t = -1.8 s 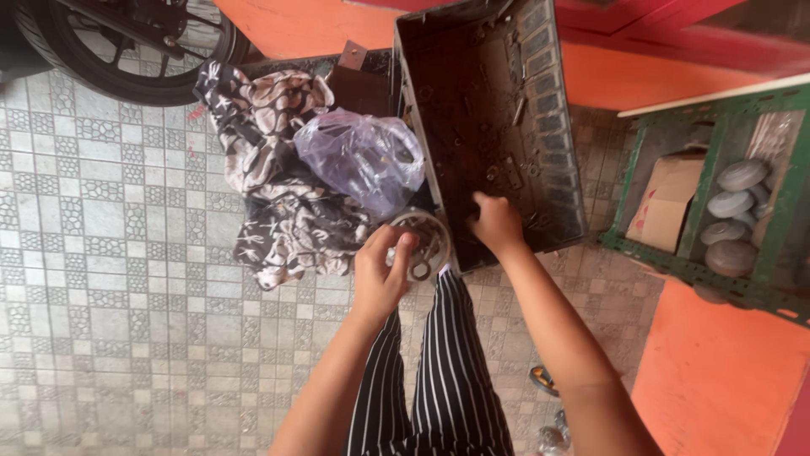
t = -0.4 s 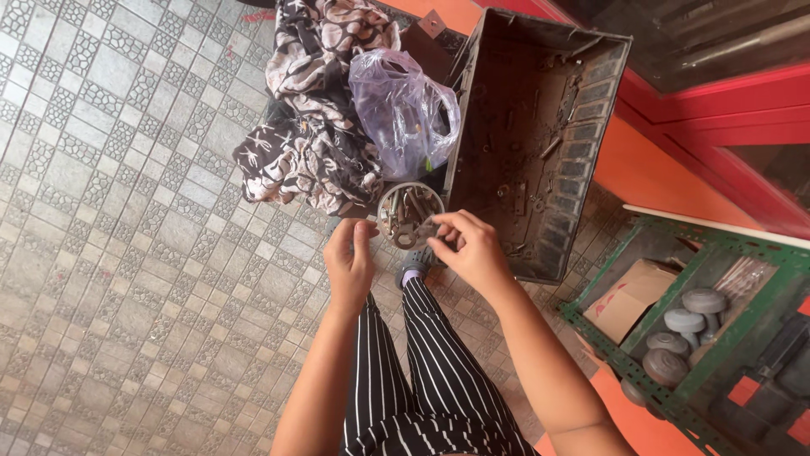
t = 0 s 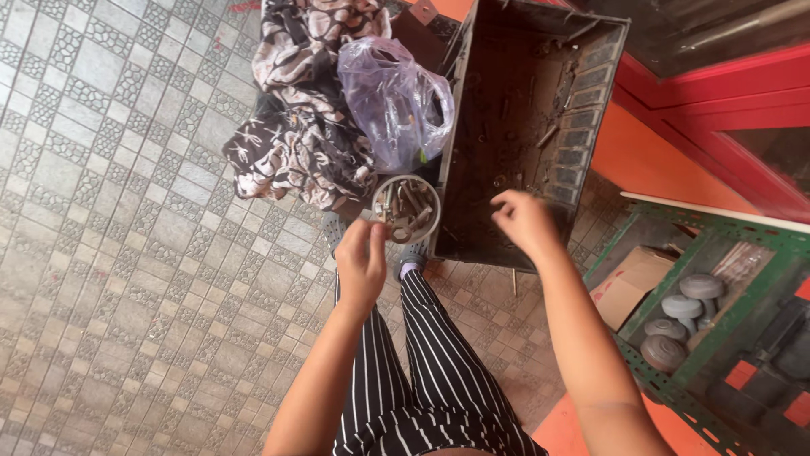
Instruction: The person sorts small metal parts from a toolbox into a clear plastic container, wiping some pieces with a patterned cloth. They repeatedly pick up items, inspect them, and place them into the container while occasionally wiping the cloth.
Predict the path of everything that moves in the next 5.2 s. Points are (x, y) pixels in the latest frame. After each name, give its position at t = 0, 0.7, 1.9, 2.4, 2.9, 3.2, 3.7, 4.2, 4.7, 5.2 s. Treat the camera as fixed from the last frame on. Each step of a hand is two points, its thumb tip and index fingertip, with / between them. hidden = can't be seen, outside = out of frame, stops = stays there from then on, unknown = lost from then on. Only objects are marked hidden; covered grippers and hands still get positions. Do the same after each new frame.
short grey bolt: hidden hidden (503, 214) (492, 227) (423, 212) hidden hidden hidden hidden hidden
left hand: (380, 227)/(384, 233) (475, 261)/(464, 263) (471, 254)/(465, 255) (446, 240)/(447, 246) (361, 205)/(378, 210) (376, 214)/(393, 220) (425, 232)/(441, 239) (401, 224)/(425, 225) (392, 223)/(416, 225) (378, 215)/(403, 217)
right hand: (497, 218)/(496, 204) (485, 233)/(483, 220) (496, 222)/(501, 212) (498, 223)/(507, 210) (424, 225)/(424, 208) (517, 184)/(510, 176) (472, 237)/(469, 225) (473, 232)/(468, 232) (475, 235)/(473, 224) (498, 211)/(496, 204)

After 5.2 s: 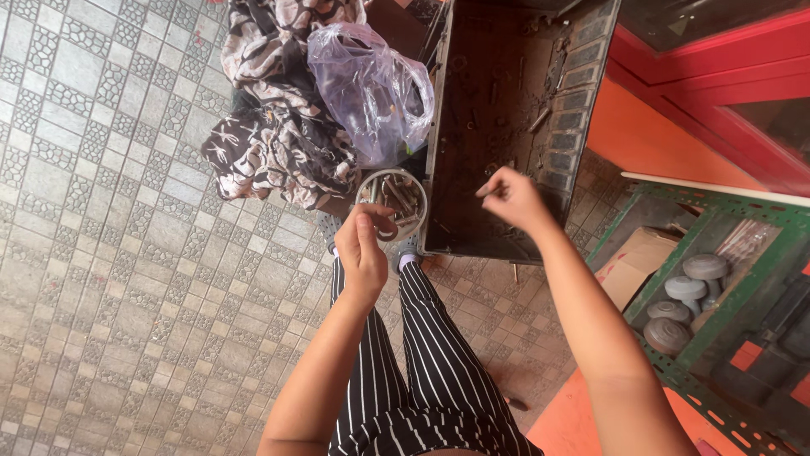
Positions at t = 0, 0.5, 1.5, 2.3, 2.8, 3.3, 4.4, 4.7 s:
dark round nut: hidden hidden hidden (484, 212) (483, 192) hidden hidden hidden
left hand: (362, 215)/(389, 214) (367, 212)/(392, 212) (361, 215)/(388, 216) (351, 211)/(378, 211) (338, 205)/(365, 207) (323, 195)/(352, 199) (478, 217)/(479, 224) (474, 209)/(478, 217)
right hand: (488, 200)/(486, 194) (465, 196)/(465, 188) (447, 188)/(448, 177) (490, 211)/(487, 218) (495, 184)/(477, 181) (453, 197)/(432, 193) (491, 157)/(500, 151) (491, 153)/(498, 141)

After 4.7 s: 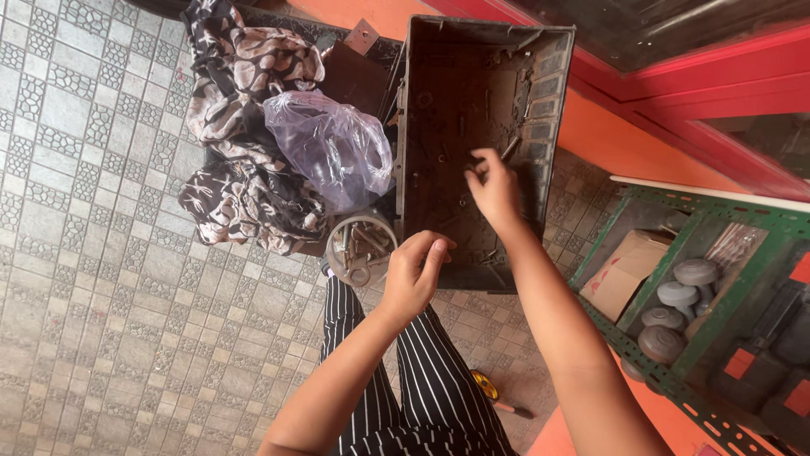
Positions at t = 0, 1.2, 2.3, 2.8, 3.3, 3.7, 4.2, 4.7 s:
small rusty fastener: hidden hidden (479, 189) (477, 195) (439, 220) (392, 240) hidden hidden
left hand: (443, 240)/(449, 246) (434, 240)/(441, 246) (438, 244)/(444, 249) (420, 248)/(428, 252) (335, 240)/(354, 244) (282, 234)/(307, 237) (363, 263)/(367, 266) (422, 278)/(423, 283)
right hand: (468, 172)/(473, 159) (461, 161)/(468, 163) (466, 189)/(474, 190) (464, 197)/(472, 196) (446, 223)/(450, 224) (399, 245)/(399, 233) (487, 204)/(495, 200) (462, 201)/(469, 192)

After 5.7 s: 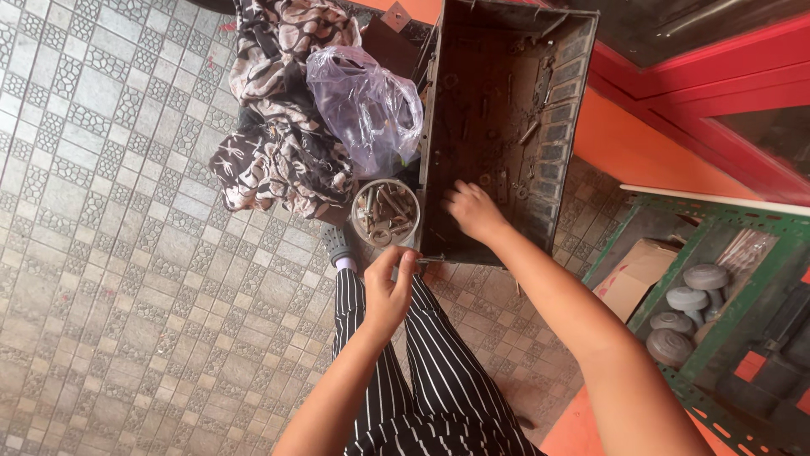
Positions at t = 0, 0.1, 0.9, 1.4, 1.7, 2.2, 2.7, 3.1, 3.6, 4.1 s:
flat rusty metal bracket: hidden hidden hidden (443, 183) (362, 220) (354, 222) stops
left hand: (411, 252)/(416, 258) (407, 248)/(412, 254) (390, 246)/(399, 249) (355, 239)/(370, 241) (348, 238)/(365, 240) (354, 240)/(371, 242) (381, 242)/(394, 246) (376, 240)/(391, 245) stops
right hand: (459, 214)/(445, 203) (461, 216)/(446, 202) (462, 216)/(455, 202) (457, 202)/(459, 199) (395, 228)/(393, 224) (452, 201)/(448, 192) (454, 224)/(452, 224) (453, 228)/(451, 228) (445, 228)/(449, 221) (446, 220)/(447, 220)

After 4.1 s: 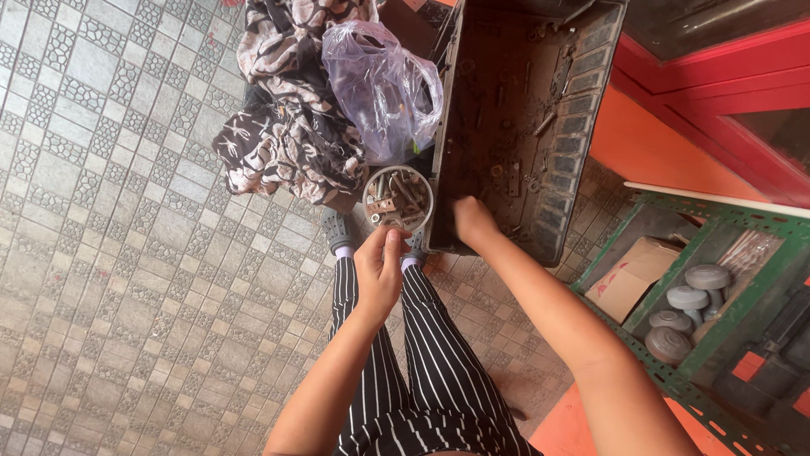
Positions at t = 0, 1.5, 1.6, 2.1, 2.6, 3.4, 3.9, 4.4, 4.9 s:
small brass fitting: hidden (502, 208) (504, 208) (512, 215) (523, 222) stops
left hand: (394, 231)/(408, 236) (493, 226)/(484, 199) (498, 224)/(489, 199) (500, 223)/(494, 214) (489, 210)/(482, 206) (500, 221)/(493, 216) (500, 211)/(496, 208) (502, 209)/(495, 206) (520, 233)/(509, 220)
right hand: (456, 214)/(456, 214) (502, 222)/(511, 218) (504, 225)/(514, 221) (508, 229)/(519, 225) (521, 232)/(536, 229) (519, 233)/(532, 230) (529, 235)/(545, 234) (525, 238)/(540, 235) (521, 238)/(534, 235)

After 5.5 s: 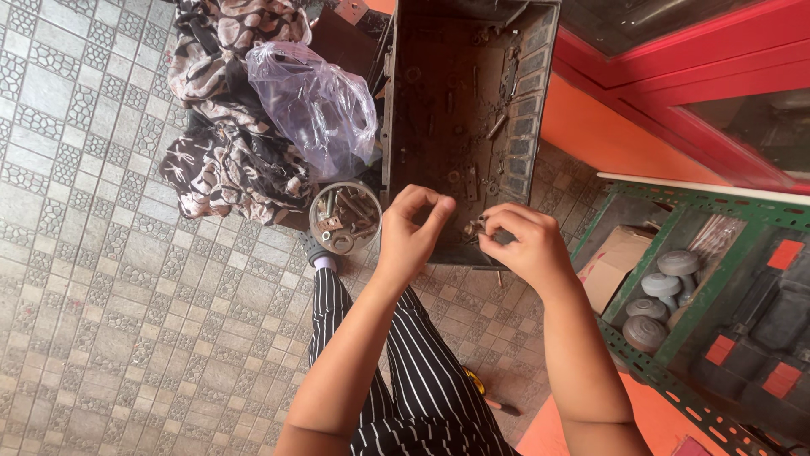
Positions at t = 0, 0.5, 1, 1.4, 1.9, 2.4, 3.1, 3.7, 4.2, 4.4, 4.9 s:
small brass fitting: (475, 228) (477, 227) (384, 215) (386, 197) hidden hidden hidden hidden hidden hidden hidden
steel bolt: hidden hidden hidden hidden hidden hidden (439, 205) (451, 192) (363, 229) hidden hidden
left hand: (453, 204)/(447, 206) (431, 204)/(426, 221) (329, 214)/(314, 193) (311, 218)/(299, 199) (396, 222)/(385, 231) (416, 212)/(417, 220) (378, 199)/(386, 209) (320, 188)/(332, 200) (313, 185)/(322, 199) (329, 187)/(337, 201) (388, 181)/(400, 199)
right hand: (483, 234)/(496, 229) (476, 241)/(491, 237) (388, 228)/(399, 228) (390, 207)/(394, 205) (475, 192)/(478, 185) (468, 194)/(476, 193) (439, 210)/(447, 210) (445, 203)/(453, 205) (368, 228)/(376, 226) (372, 225)/(383, 207) (478, 144)/(489, 127)

